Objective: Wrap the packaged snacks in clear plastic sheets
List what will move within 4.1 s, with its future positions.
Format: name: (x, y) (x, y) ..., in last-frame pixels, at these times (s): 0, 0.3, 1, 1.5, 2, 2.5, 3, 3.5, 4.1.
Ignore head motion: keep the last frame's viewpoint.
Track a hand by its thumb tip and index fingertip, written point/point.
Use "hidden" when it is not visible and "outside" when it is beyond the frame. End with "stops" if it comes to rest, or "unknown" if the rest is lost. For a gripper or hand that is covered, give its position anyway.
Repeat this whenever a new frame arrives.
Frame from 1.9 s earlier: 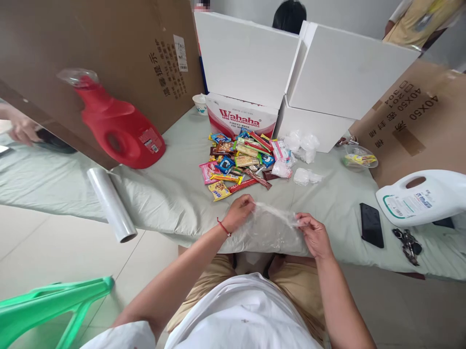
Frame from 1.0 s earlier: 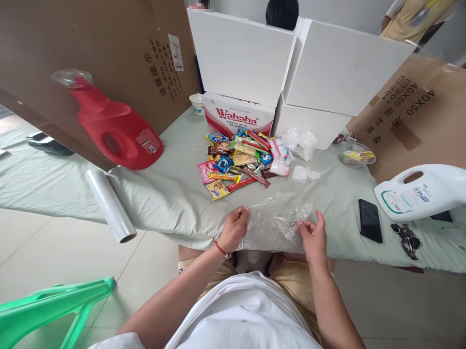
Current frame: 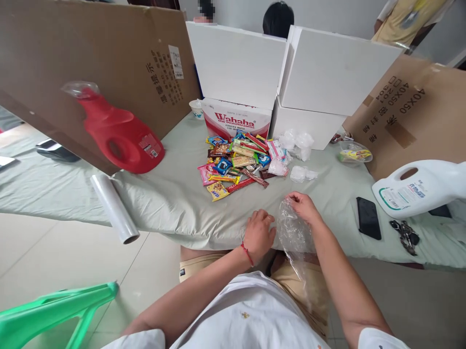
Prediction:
clear plastic sheet: (293, 238) (299, 233) (309, 238) (286, 227) (282, 224) (266, 225) (260, 224) (260, 223) (256, 218)
left hand: (274, 231)/(275, 224) (266, 222)/(274, 220) (293, 232)/(301, 221) (276, 234)/(266, 241) (263, 231)/(269, 222) (247, 233)/(263, 215) (245, 220)/(244, 221) (242, 208)/(239, 212) (236, 205)/(237, 207)
right hand: (286, 200)/(286, 201) (288, 199)/(290, 202) (289, 198)/(286, 200) (291, 196)/(289, 198) (299, 197)/(299, 199) (275, 221)/(271, 220) (270, 222)/(268, 223) (276, 222)/(275, 222) (276, 204)/(278, 208)

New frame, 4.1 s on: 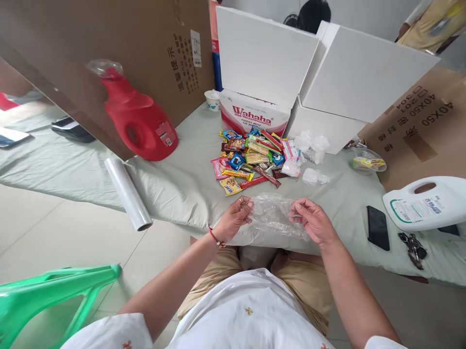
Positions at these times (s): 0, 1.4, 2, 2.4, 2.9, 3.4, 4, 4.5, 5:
clear plastic sheet: (272, 217) (258, 237) (281, 203) (283, 199) (282, 210) (291, 215) (279, 217) (282, 218) (277, 221)
left hand: (254, 202)/(252, 204) (232, 215)/(235, 210) (256, 184)/(254, 186) (257, 184)/(254, 184) (256, 182)/(253, 183) (275, 196)/(276, 194) (269, 196)/(269, 185) (269, 196)/(269, 185) (262, 200)/(265, 189)
right hand: (295, 206)/(295, 209) (287, 216)/(288, 224) (308, 184)/(308, 184) (265, 212)/(271, 197) (267, 238)/(262, 239) (254, 246)/(252, 245) (307, 229)/(306, 232) (314, 215)/(313, 214) (297, 193)/(298, 196)

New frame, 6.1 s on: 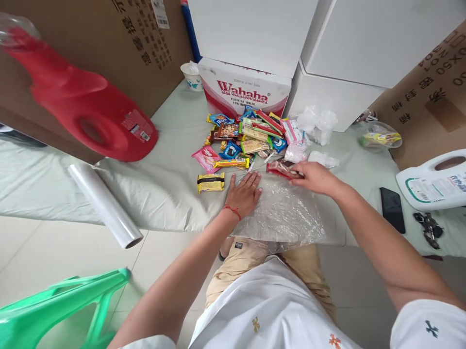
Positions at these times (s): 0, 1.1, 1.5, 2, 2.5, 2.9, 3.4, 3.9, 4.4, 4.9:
clear plastic sheet: (280, 213) (276, 216) (273, 216) (272, 220) (274, 216) (274, 214) (277, 215) (274, 219) (280, 219) (276, 211)
red and brown snack bars: (282, 171) (268, 204) (269, 203) (271, 205) (271, 205) (271, 205) (271, 205) (271, 205) (278, 202) (272, 201)
thin yellow snack stick: (232, 163) (232, 163) (232, 163) (226, 164) (276, 203) (278, 203) (278, 203) (278, 203) (285, 202) (277, 199)
left hand: (260, 189)/(262, 176) (257, 185)/(262, 176) (255, 186)/(259, 176) (255, 188)/(258, 183) (253, 185)/(258, 175) (255, 183)/(261, 164) (247, 194)/(259, 192) (246, 232)/(249, 228) (270, 211)/(279, 210) (266, 208)/(274, 210)
right hand: (287, 183)/(289, 178) (280, 211)/(275, 199) (277, 210)/(275, 198) (239, 166)/(236, 160) (287, 208)/(281, 198) (288, 188)/(285, 173) (301, 198)/(295, 198) (306, 231)/(297, 223) (296, 240)/(291, 241) (288, 191)/(283, 192)

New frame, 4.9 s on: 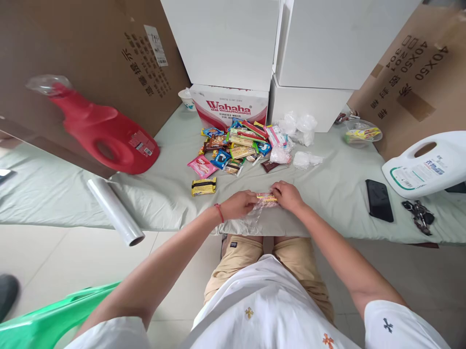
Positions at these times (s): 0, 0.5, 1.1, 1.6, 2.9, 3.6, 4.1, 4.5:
red and brown snack bars: (266, 202) (261, 204) (275, 207) (277, 207) (259, 208) (255, 207) (266, 207) (268, 206)
thin yellow snack stick: (266, 198) (262, 200) (277, 206) (279, 206) (260, 205) (256, 207) hidden hidden
left hand: (252, 204)/(261, 206) (241, 204)/(240, 197) (271, 209)/(276, 198) (270, 212)/(277, 200) (251, 209)/(259, 201) (240, 202)/(236, 207) (261, 207)/(269, 204) (268, 206)/(269, 203)
right hand: (274, 189)/(271, 190) (273, 190)/(271, 193) (281, 196)/(280, 195) (288, 201)/(292, 202) (263, 210)/(264, 198) (264, 213)/(261, 200) (269, 212)/(272, 190) (276, 205)/(268, 193)

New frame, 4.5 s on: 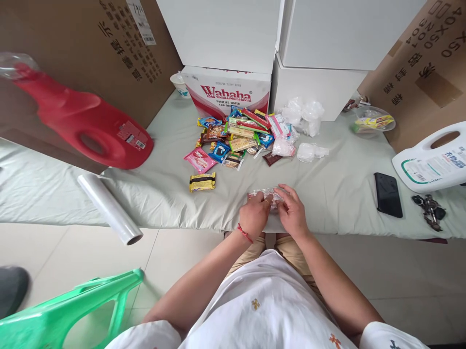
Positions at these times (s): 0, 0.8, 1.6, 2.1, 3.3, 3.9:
clear plastic sheet: (268, 199) (263, 200) (270, 200) (262, 205) (258, 202) (260, 209)
red and brown snack bars: (269, 201) (261, 201) (270, 201) (262, 205) (258, 202) (262, 206)
left hand: (270, 202)/(271, 198) (242, 195)/(243, 187) (267, 204)/(266, 185) (265, 206)/(265, 187) (255, 206)/(254, 186) (268, 193)/(265, 195)
right hand: (279, 201)/(270, 189) (273, 203)/(265, 196) (278, 197)/(271, 191) (269, 204)/(260, 199) (270, 208)/(262, 197) (271, 212)/(262, 210)

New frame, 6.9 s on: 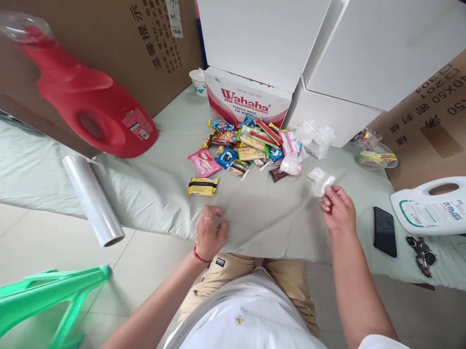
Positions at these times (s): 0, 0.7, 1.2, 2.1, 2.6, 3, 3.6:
folded clear plastic sheet: (325, 185) (278, 217) (275, 208) (277, 210) (272, 210) (278, 223) (278, 229)
left hand: (223, 220)/(224, 218) (281, 219)/(277, 223) (273, 213)/(267, 217) (267, 219)/(258, 218) (258, 213)/(250, 209) (258, 209)/(255, 204) (265, 195)/(255, 194)
right hand: (324, 188)/(326, 190) (284, 224)/(284, 221) (273, 232)/(279, 217) (303, 218)/(300, 219) (294, 226)/(292, 221) (287, 257)/(290, 213) (307, 274)/(299, 266)

